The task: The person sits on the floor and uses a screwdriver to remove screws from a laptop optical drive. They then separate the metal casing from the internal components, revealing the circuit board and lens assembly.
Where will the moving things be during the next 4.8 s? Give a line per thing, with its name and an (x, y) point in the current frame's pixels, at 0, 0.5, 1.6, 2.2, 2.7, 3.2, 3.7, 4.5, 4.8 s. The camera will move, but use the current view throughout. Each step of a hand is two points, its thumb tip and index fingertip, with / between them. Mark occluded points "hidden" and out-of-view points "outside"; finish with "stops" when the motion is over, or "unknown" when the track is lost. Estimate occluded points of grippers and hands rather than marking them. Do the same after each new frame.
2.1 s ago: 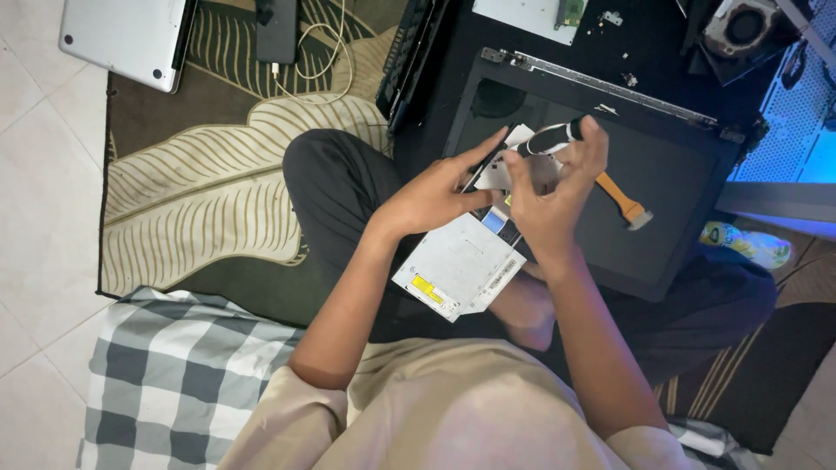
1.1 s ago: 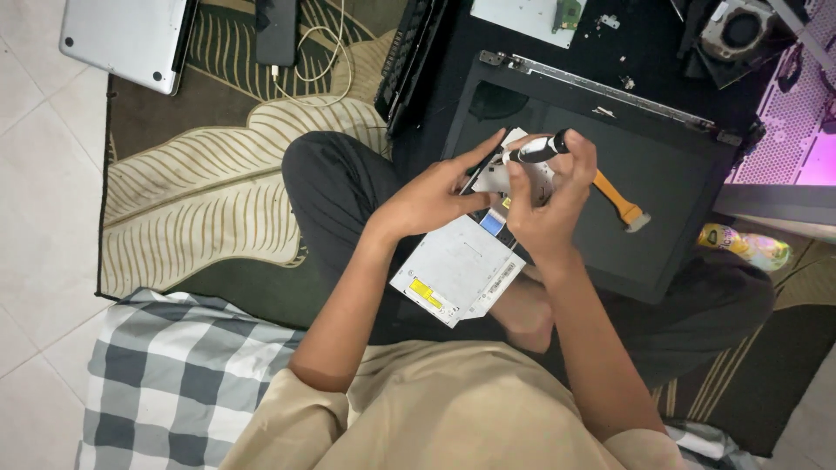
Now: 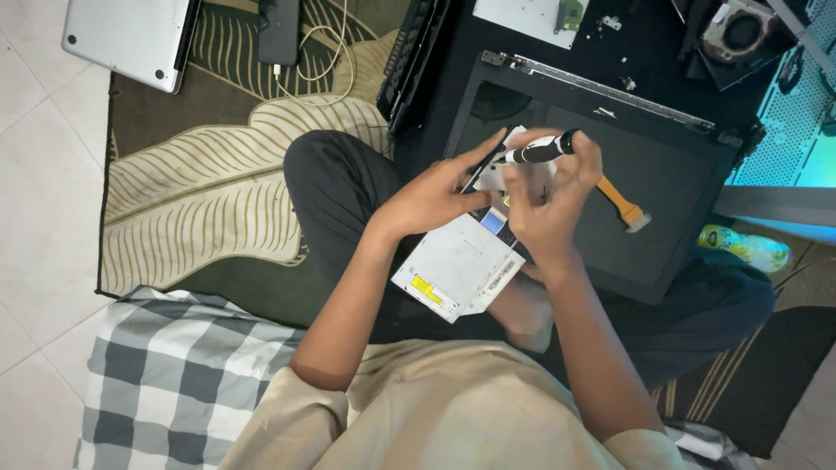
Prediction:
black and white screwdriver: (537, 150) (538, 151) (580, 135) (576, 159) (541, 173) (578, 47) outside (586, 139) (547, 156)
left hand: (494, 201)/(504, 140) (490, 199)/(501, 137) (499, 174)/(504, 147) (497, 163)/(501, 171) (499, 162)/(490, 187) (508, 191)/(496, 155) (495, 193)/(501, 135) (503, 200)/(510, 139) (496, 199)/(506, 139)
right hand: (510, 162)/(584, 127) (498, 166)/(579, 132) (559, 141)/(614, 109) (557, 152)/(553, 140) (494, 174)/(502, 163) (538, 47)/(541, 57) outside (556, 156)/(667, 93) (523, 165)/(617, 128)

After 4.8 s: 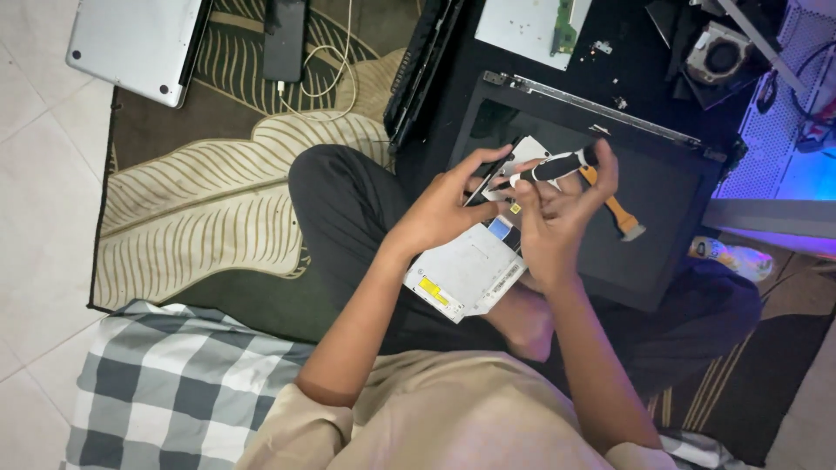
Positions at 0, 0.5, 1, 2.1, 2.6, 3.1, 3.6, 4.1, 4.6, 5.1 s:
silver laptop optical drive: (486, 236) (485, 236) (484, 237) (488, 246) stops
black and white screwdriver: (549, 168) (541, 174) (520, 189) (523, 196) (521, 201) (521, 198) (526, 191) (527, 192) (528, 199) (527, 191)
left hand: (499, 209)/(508, 153) (503, 207)/(510, 150) (497, 207)/(508, 152) (501, 217)/(515, 158) stops
right hand: (525, 177)/(614, 142) (514, 185)/(597, 155) (497, 195)/(544, 180) (496, 199)/(553, 181) (497, 207)/(546, 188) (502, 203)/(545, 187) (505, 199)/(554, 182) (502, 201)/(556, 172) (504, 205)/(551, 183) (506, 203)/(555, 180)

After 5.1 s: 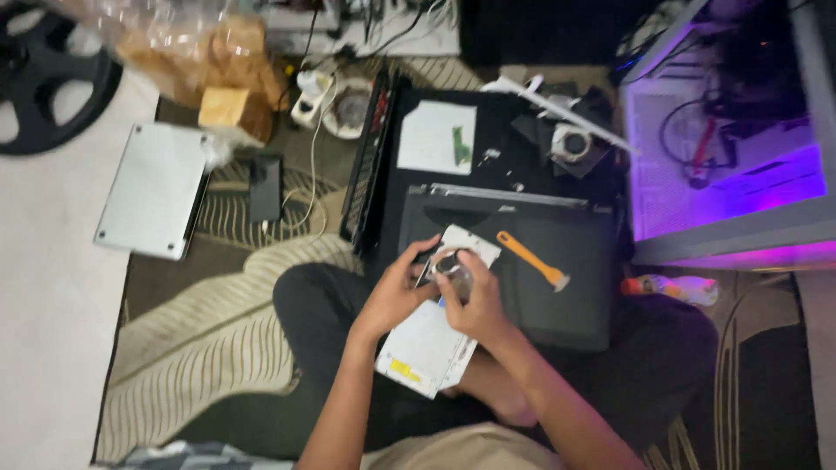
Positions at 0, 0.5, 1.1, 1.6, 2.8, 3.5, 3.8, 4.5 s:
silver laptop optical drive: (438, 315) (432, 310) (429, 311) (427, 308) (433, 302) (429, 298) stops
black and white screwdriver: (444, 262) (442, 261) (447, 258) (479, 235) (455, 259) (469, 177) (429, 130) (435, 164)
left hand: (441, 289)/(439, 237) (437, 283)/(433, 239) (436, 284)/(431, 238) (435, 272)/(432, 238) (430, 260)/(428, 272) (431, 270)/(415, 234) (429, 262)/(424, 238) (424, 283)/(418, 232)
right hand: (434, 276)/(459, 250) (435, 270)/(460, 242) (427, 266)/(466, 234) (459, 245)/(523, 213) (420, 263)/(423, 255) (435, 180)/(447, 191) (409, 135)/(438, 142) (411, 171)/(429, 168)

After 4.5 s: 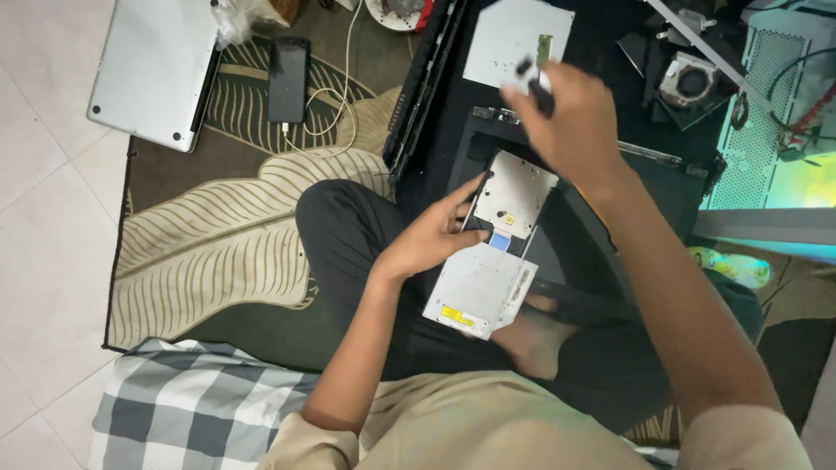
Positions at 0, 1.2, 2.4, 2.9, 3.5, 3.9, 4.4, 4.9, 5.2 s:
silver laptop optical drive: (491, 248) (493, 246) (527, 263) (547, 253) (549, 264) (550, 265) (553, 275) (564, 300) (572, 318)
black and white screwdriver: (537, 89) (506, 190) (575, 189) (607, 173) (619, 172) (614, 190) (638, 179) (740, 165) (787, 168)
left hand: (488, 235)/(487, 172) (480, 237)/(487, 178) (503, 193)/(552, 205) (523, 254)/(537, 240) (526, 261)/(545, 246) (531, 266)/(547, 252) (534, 266)/(552, 252) (523, 302)/(541, 278) (523, 322)/(546, 300)
right hand: (503, 93)/(526, 93) (492, 219)/(518, 185) (531, 225)/(565, 189) (555, 220)/(585, 135) (571, 210)/(590, 157) (575, 244)/(601, 172) (597, 213)/(612, 169) (680, 190)/(700, 178) (705, 199)/(733, 187)

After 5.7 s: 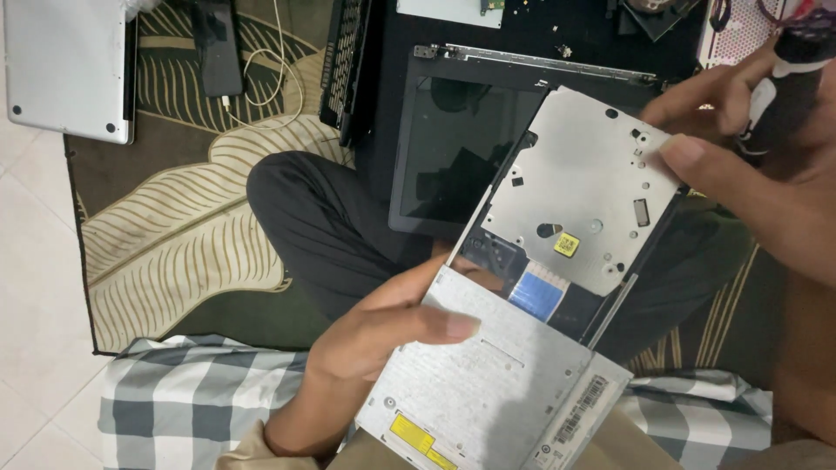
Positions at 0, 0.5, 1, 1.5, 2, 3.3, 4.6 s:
silver laptop optical drive: (528, 300) (515, 292) (527, 296) (526, 277) (524, 275) (525, 290) (557, 264)
black and white screwdriver: (781, 94) (758, 280) (685, 310) (773, 238) (622, 234) (561, 291) (668, 261)
left hand: (467, 323)/(499, 291) (469, 340)/(493, 283) (487, 347)/(509, 254) (485, 329)/(510, 247) (492, 311)/(522, 258) (484, 258)/(514, 226) (495, 316)/(510, 269)
right hand: (673, 136)/(722, 119) (626, 258)/(712, 276) (595, 294)/(655, 309) (651, 205)/(731, 238) (516, 274)/(613, 206) (509, 300)/(563, 257) (588, 304)/(652, 251)

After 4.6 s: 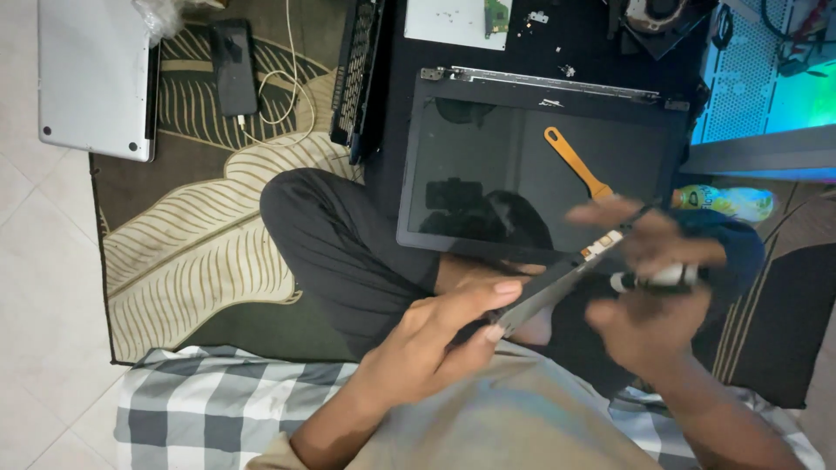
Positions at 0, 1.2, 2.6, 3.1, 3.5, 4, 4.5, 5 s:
silver laptop optical drive: (555, 281) (603, 318) (534, 306) (531, 308) (531, 317) (532, 314) (535, 299) (542, 300)
black and white screwdriver: (664, 278) (723, 291) (702, 217) (668, 224) (657, 219) (644, 214) (633, 209) (626, 200)
left hand: (495, 331)/(509, 285) (502, 330)/(524, 322) (466, 266)/(462, 199) (467, 261)/(462, 196) (463, 258)/(459, 194) (468, 250)/(464, 187) (474, 233)/(468, 173) (478, 222)/(473, 165)
right hand: (587, 319)/(647, 268) (631, 310)/(688, 291) (618, 243)/(659, 229) (593, 256)/(635, 233) (589, 255)/(623, 233) (583, 255)/(612, 230) (584, 255)/(604, 222) (585, 239)/(607, 216)

